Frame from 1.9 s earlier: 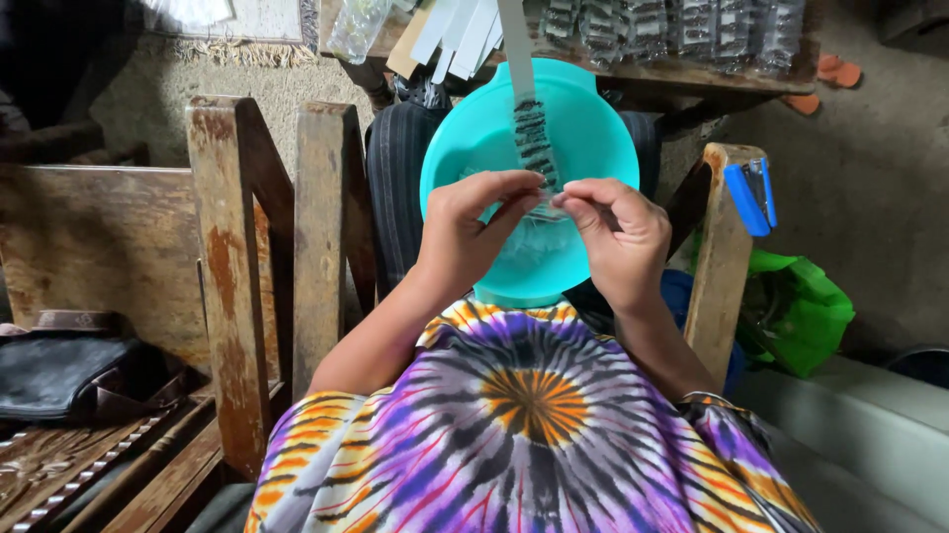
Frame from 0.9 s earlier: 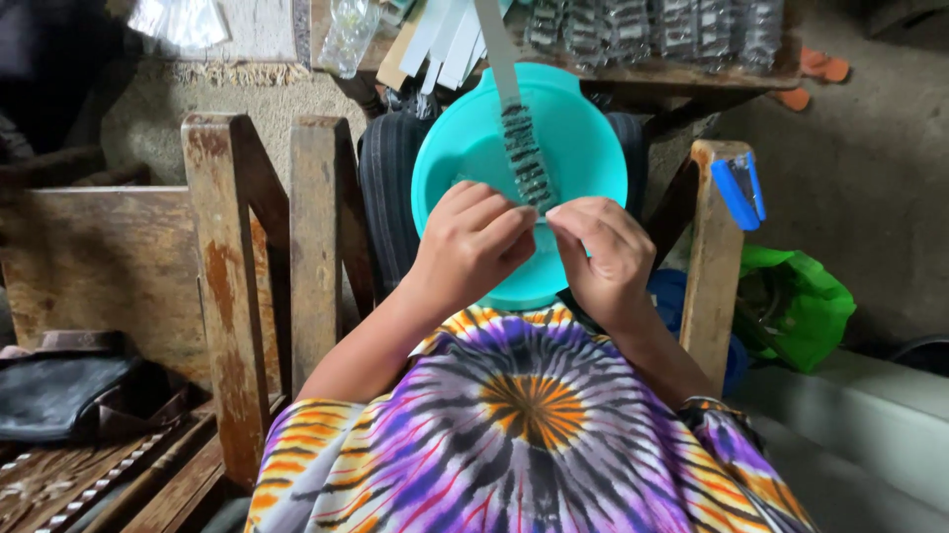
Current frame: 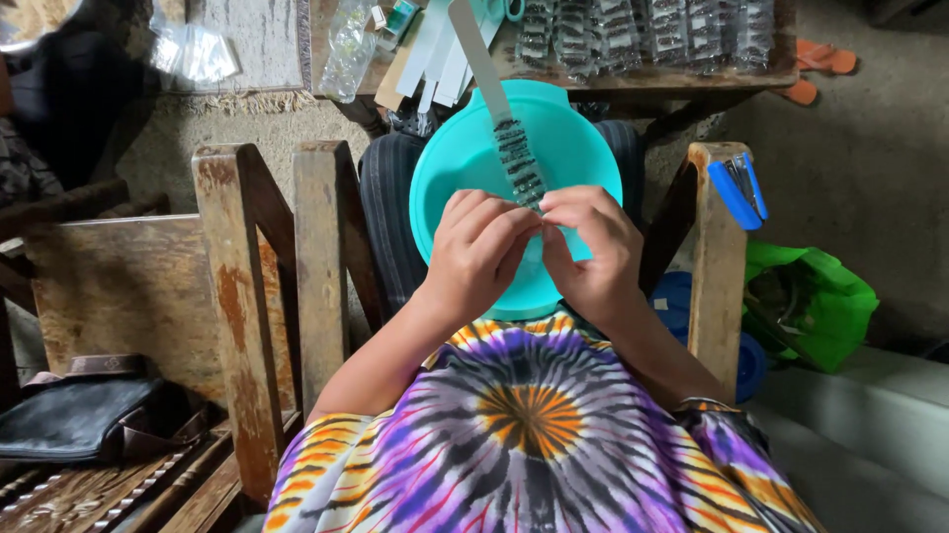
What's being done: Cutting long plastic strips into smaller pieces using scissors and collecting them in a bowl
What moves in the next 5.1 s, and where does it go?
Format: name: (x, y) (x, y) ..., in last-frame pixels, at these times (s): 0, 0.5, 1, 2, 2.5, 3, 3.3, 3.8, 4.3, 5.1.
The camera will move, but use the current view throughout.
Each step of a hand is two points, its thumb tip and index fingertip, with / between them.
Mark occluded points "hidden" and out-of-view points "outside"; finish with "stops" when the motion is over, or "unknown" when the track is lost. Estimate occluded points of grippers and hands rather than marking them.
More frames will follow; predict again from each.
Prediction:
card strip with peppercorn sachets: (509, 133) (509, 133) (509, 133) (509, 133) (509, 133) (509, 133) (509, 133) (509, 133) (504, 151) (582, 167)
small clear sachet: (540, 216) (527, 235) (519, 236) (524, 225) (533, 224) (533, 238) (523, 239) (529, 212) (574, 166) (621, 143)
left hand: (535, 221)/(537, 220) (510, 217)/(513, 222) (502, 228)/(512, 222) (510, 215)/(518, 215) (525, 224)/(528, 213) (519, 234)/(525, 239) (505, 228)/(513, 236) (508, 209)/(502, 217) (479, 115)/(494, 81) (573, 109)/(641, 98)
right hand: (546, 217)/(547, 222) (551, 234)/(562, 231) (539, 225)/(537, 229) (536, 212)/(534, 214) (539, 216)/(543, 216) (548, 223)/(548, 226) (535, 230)/(534, 211) (559, 204)/(552, 208) (597, 156)/(591, 160) (621, 142)/(629, 132)

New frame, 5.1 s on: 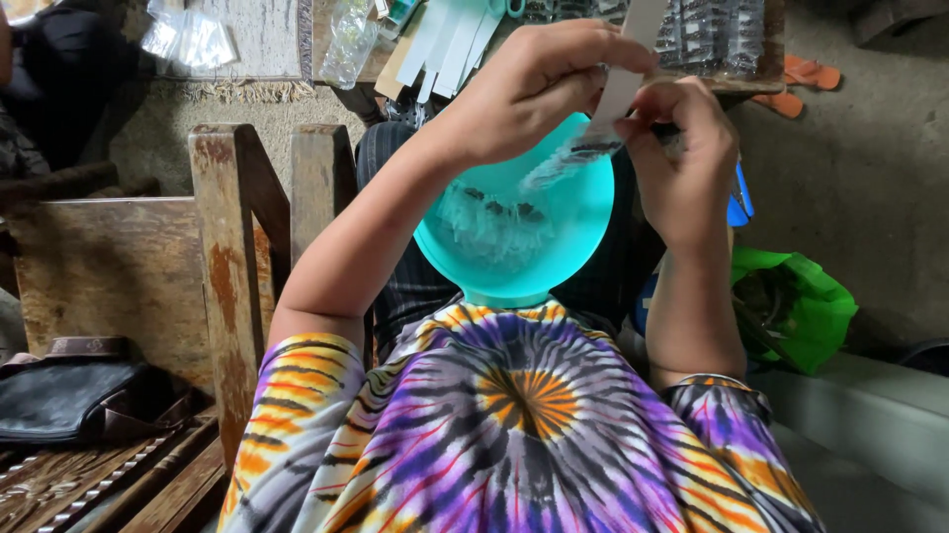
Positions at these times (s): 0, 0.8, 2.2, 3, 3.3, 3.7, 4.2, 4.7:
card strip with peppercorn sachets: (592, 141) (595, 132) (599, 126) (599, 112) (600, 110) (584, 106) (579, 101) (595, 101)
small clear sachet: (629, 121) (617, 116) (608, 106) (606, 97) (607, 99) (597, 92) (589, 88) (601, 101)
blue stapler: (740, 198) (740, 198) (740, 198) (740, 198) (740, 198) (740, 198) (725, 171) (692, 112)
left hand: (586, 80)/(654, 69) (590, 68)/(656, 53) (594, 96)/(617, 80) (588, 87)/(602, 64) (596, 86)/(595, 80) (575, 70)/(573, 70) (572, 69)/(565, 70) (578, 88)/(583, 85)
right hand: (628, 121)/(637, 110) (617, 120)/(624, 105) (614, 88)/(633, 88) (620, 92)/(631, 80) (623, 87)/(636, 75) (734, 107)/(741, 91) (697, 168)/(739, 168) (661, 130)/(686, 67)

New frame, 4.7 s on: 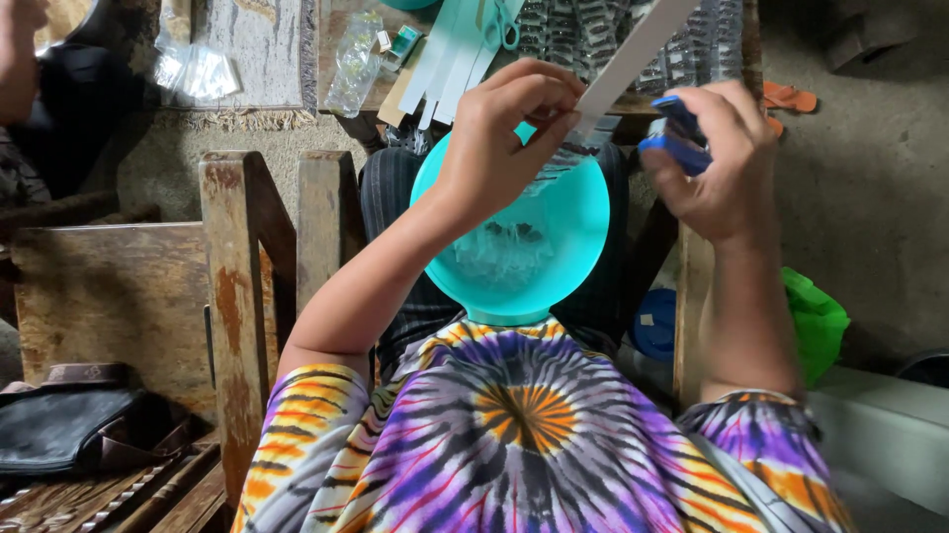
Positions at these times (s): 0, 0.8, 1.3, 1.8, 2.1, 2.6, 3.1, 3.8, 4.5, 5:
card strip with peppercorn sachets: (587, 127) (591, 132) (594, 139) (591, 172) (600, 170) (473, 123) (481, 128) (518, 133) (531, 147) (546, 155)
blue stapler: (676, 136) (614, 150) (617, 154) (627, 181) (660, 174) (707, 213) (702, 232) stops
left hand: (571, 116)/(576, 113) (584, 125)/(589, 124) (617, 196)/(614, 120) (574, 229)/(567, 97) (535, 224)/(556, 178) (474, 158)/(452, 104) (467, 109)/(479, 80) (471, 99)/(530, 104) (524, 212)/(517, 95) (535, 257)/(523, 122)
right hand: (649, 152)/(669, 96) (590, 169)/(613, 129) (589, 181)/(623, 127) (606, 210)/(619, 160) (651, 208)/(665, 149) (687, 212)/(728, 205) (650, 212)/(619, 183) (526, 232)/(534, 189) (559, 228)/(548, 165) (552, 199)/(558, 178)

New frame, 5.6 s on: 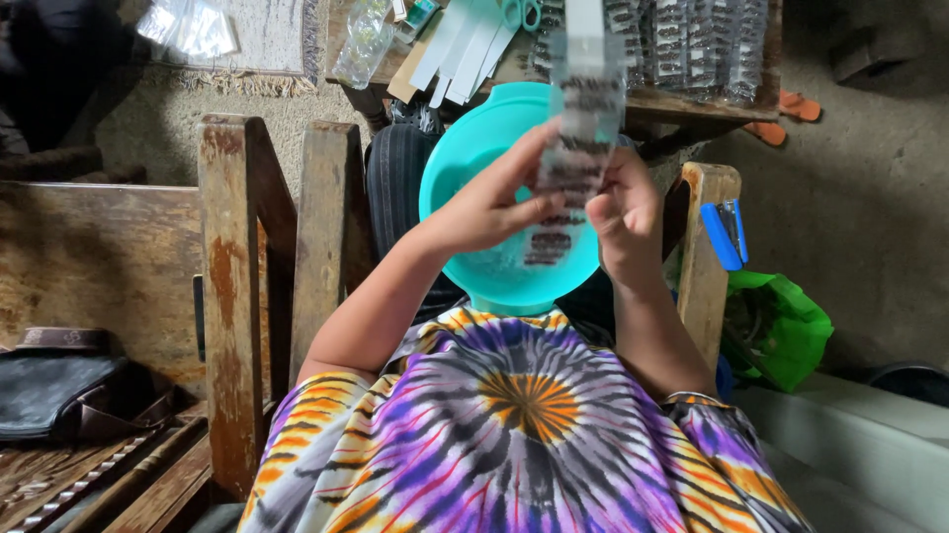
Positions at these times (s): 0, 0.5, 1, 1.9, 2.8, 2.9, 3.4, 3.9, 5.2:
card strip with peppercorn sachets: (578, 145) (575, 152) (539, 155) (727, 145) (685, 2) outside (625, 13) (630, 20) (651, 4)
teal plastic bowl of sachets: (517, 200) (517, 200) (517, 200) (516, 199) (527, 204) (530, 204) (531, 197) (533, 200) (541, 188)
teal-handled scissors: (520, 10) (520, 10) (520, 10) (520, 10) (520, 10) (520, 10) (520, 10) (520, 10) outside
left hand: (572, 209)/(575, 119) (561, 160)/(572, 115) (529, 110)/(535, 109) (420, 169)/(436, 126) (441, 180)/(458, 134) (444, 180)/(460, 135) (446, 179)/(460, 132) (445, 184)/(460, 136) (472, 81)/(475, 63)
right hand: (595, 202)/(582, 158) (571, 191)/(566, 175) (543, 219)/(543, 178) (718, 172)/(746, 143) outside outside (613, 9)/outside (624, 3)/(634, 9) (537, 1)/(538, 4)

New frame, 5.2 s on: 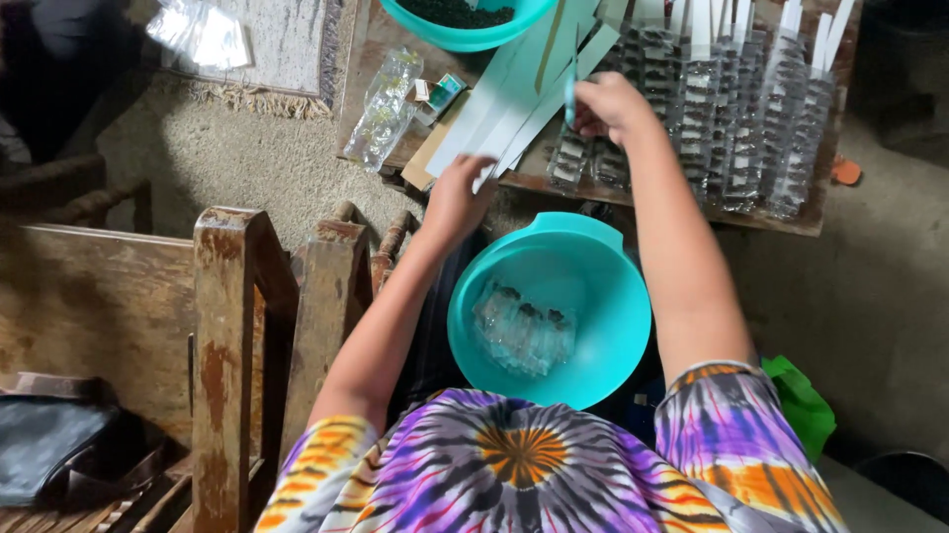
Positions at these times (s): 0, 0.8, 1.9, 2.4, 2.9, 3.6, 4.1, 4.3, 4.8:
teal-handled scissors: (572, 86) (637, 119) (635, 116) (635, 114) (640, 111) (722, 154) (792, 184) (814, 232) (780, 251)
wide white card strip: hidden hidden hidden hidden hidden (522, 46) (611, 191) (607, 209) (589, 229)
left hand: (491, 182)/(496, 161) (510, 74)/(519, 73) (498, 113)/(484, 99) (492, 93)/(502, 72) (493, 86)/(509, 61) (522, 74)/(524, 62) (571, 173)/(580, 173) (562, 192)/(561, 193) (496, 180)/(477, 174)
right hand: (570, 101)/(571, 103) (636, 141)/(652, 136) (633, 141)/(651, 135) (632, 140)/(651, 134) (646, 135)/(649, 144) (690, 177)/(698, 167) (724, 212)/(759, 194) (724, 235)/(763, 223) (696, 267)/(722, 254)

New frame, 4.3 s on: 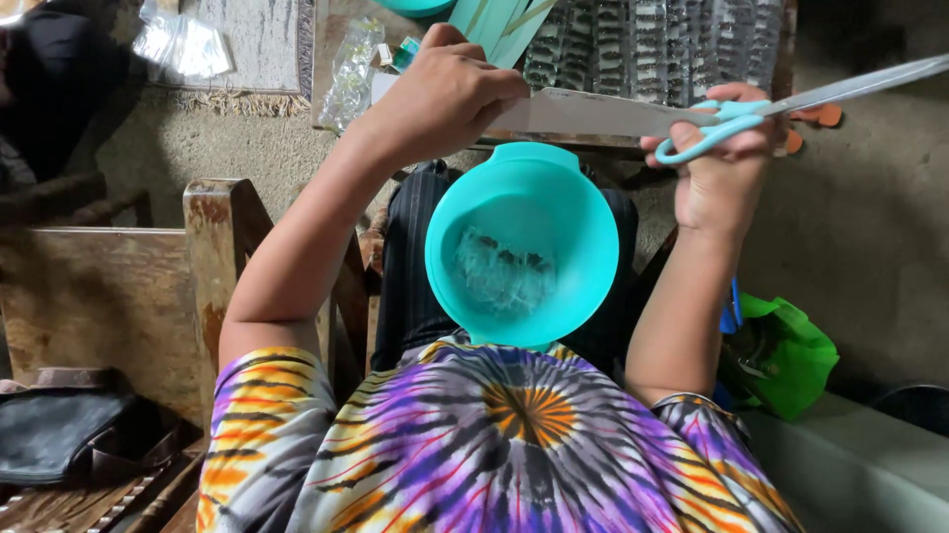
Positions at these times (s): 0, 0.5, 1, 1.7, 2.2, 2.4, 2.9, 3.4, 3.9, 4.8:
teal-handled scissors: (764, 113) (733, 138) (675, 151) (607, 185) (569, 226) (560, 239) (549, 247) (550, 245) (548, 245) (543, 258)
wide white card strip: (560, 111) (546, 132) (528, 113) (530, 102) (481, 106) (494, 106) (505, 111) (511, 116) (508, 124) (493, 130)
left hand: (514, 96)/(515, 99) (453, 96)/(433, 89) (546, 187)/(525, 145) (538, 183)/(498, 109) (503, 155)/(479, 87) (514, 166)/(487, 76) (527, 178)/(503, 84) (533, 186)/(510, 94) (530, 197)/(508, 101) (498, 169)/(466, 78)
right hand: (676, 122)/(710, 102) (653, 157)/(676, 141) (604, 163)/(626, 146) (537, 207)/(551, 177) (546, 267)/(541, 274) (541, 285)/(537, 286) (531, 292)/(528, 263) (531, 289)/(526, 242) (534, 289)/(531, 263) (528, 296)/(531, 280)

